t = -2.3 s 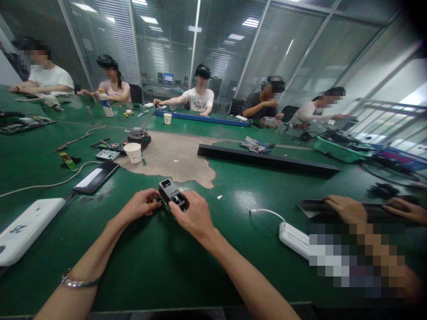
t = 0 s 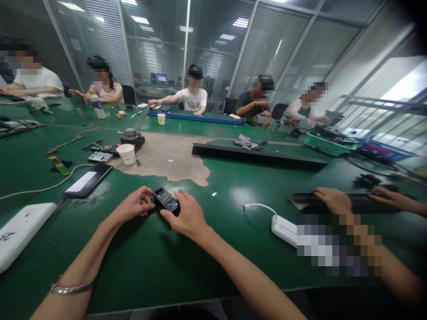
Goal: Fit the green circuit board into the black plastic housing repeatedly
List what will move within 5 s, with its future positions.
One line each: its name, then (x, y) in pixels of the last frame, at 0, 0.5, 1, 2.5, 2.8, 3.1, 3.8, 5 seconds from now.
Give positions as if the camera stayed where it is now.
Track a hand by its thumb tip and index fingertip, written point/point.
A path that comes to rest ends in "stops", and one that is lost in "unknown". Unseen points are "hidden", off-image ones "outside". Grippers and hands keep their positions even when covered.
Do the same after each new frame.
black plastic housing: (166, 201) (169, 191) (194, 192) (164, 202) (163, 203) (161, 201) (192, 197) (161, 198)
green circuit board with small screen: (169, 205) (161, 203) (167, 204) (169, 207) (168, 207) (167, 207) (166, 207) (157, 206)
right hand: (164, 213)/(173, 199) (171, 201)/(177, 192) (198, 199)/(199, 195) (166, 211)/(172, 205) (163, 214)/(170, 205) (162, 209)/(169, 203) (194, 204)/(199, 195) (165, 205)/(171, 205)

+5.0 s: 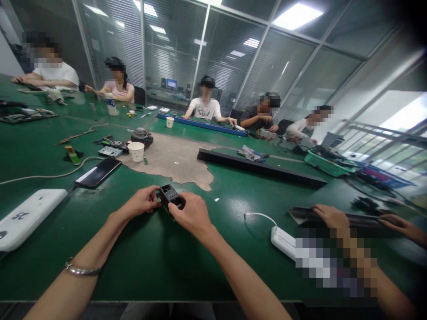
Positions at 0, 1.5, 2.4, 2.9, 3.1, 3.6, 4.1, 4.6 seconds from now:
black plastic housing: (171, 196) (198, 192) (199, 198) (184, 194) (177, 197) (172, 202) (171, 200) (191, 189)
green circuit board with small screen: (164, 204) (172, 206) (173, 206) (172, 207) (171, 211) (174, 208) (173, 206) (173, 203)
right hand: (174, 203)/(179, 204) (199, 199)/(203, 199) (198, 210)/(203, 201) (185, 202)/(186, 198) (179, 204)/(181, 201) (171, 216)/(180, 206) (172, 208)/(178, 203) (193, 196)/(196, 194)

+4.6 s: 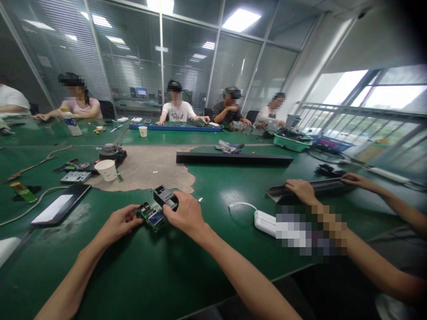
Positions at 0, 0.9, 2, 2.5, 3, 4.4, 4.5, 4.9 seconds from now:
black plastic housing: (165, 197) (175, 204) (145, 213) (151, 198) (175, 203) (145, 216) (144, 216) (145, 212)
right hand: (168, 205)/(172, 202) (177, 209)/(180, 204) (140, 224)/(152, 213) (153, 204)/(158, 198) (175, 208)/(182, 200) (143, 232)/(154, 216) (141, 230)/(154, 216) (146, 222)/(155, 216)

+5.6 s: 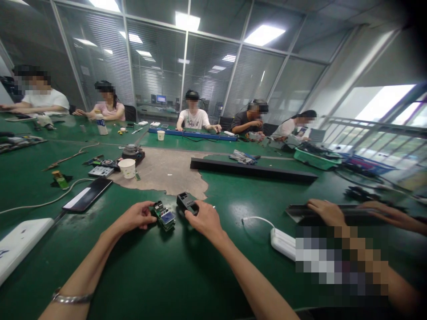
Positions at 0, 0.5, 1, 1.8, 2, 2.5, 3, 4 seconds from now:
black plastic housing: (187, 204) (190, 206) (172, 201) (161, 212) (161, 212) (177, 198) (189, 203) (165, 204)
right hand: (190, 211)/(194, 210) (193, 214)/(197, 205) (176, 208)/(177, 204) (162, 218)/(170, 214) (163, 218)/(170, 214) (179, 202)/(181, 202) (188, 206)/(194, 199) (167, 210)/(170, 205)

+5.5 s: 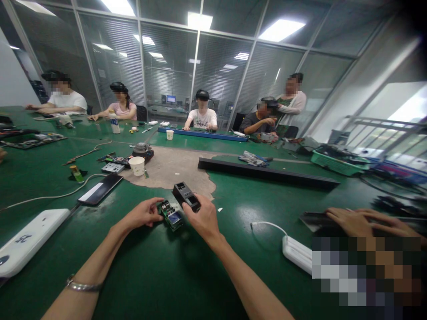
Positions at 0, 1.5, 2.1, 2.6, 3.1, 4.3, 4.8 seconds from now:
black plastic housing: (186, 196) (176, 203) (171, 213) (183, 199) (200, 206) (172, 209) (171, 214)
right hand: (188, 204)/(190, 198) (176, 214)/(180, 203) (169, 225)/(178, 208) (186, 209)/(187, 201) (201, 220)/(207, 211) (173, 218)/(178, 213) (171, 225)/(177, 215)

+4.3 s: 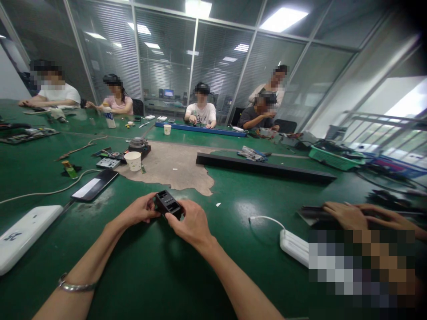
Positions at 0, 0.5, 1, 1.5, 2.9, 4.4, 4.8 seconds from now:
black plastic housing: (169, 204) (168, 210) (167, 210) (190, 193) (171, 201) (190, 199) (191, 203)
right hand: (171, 214)/(176, 208) (168, 221)/(175, 210) (168, 220)/(172, 202) (193, 200)/(196, 187) (173, 209)/(175, 199) (195, 203)/(196, 192) (193, 214)/(198, 198)

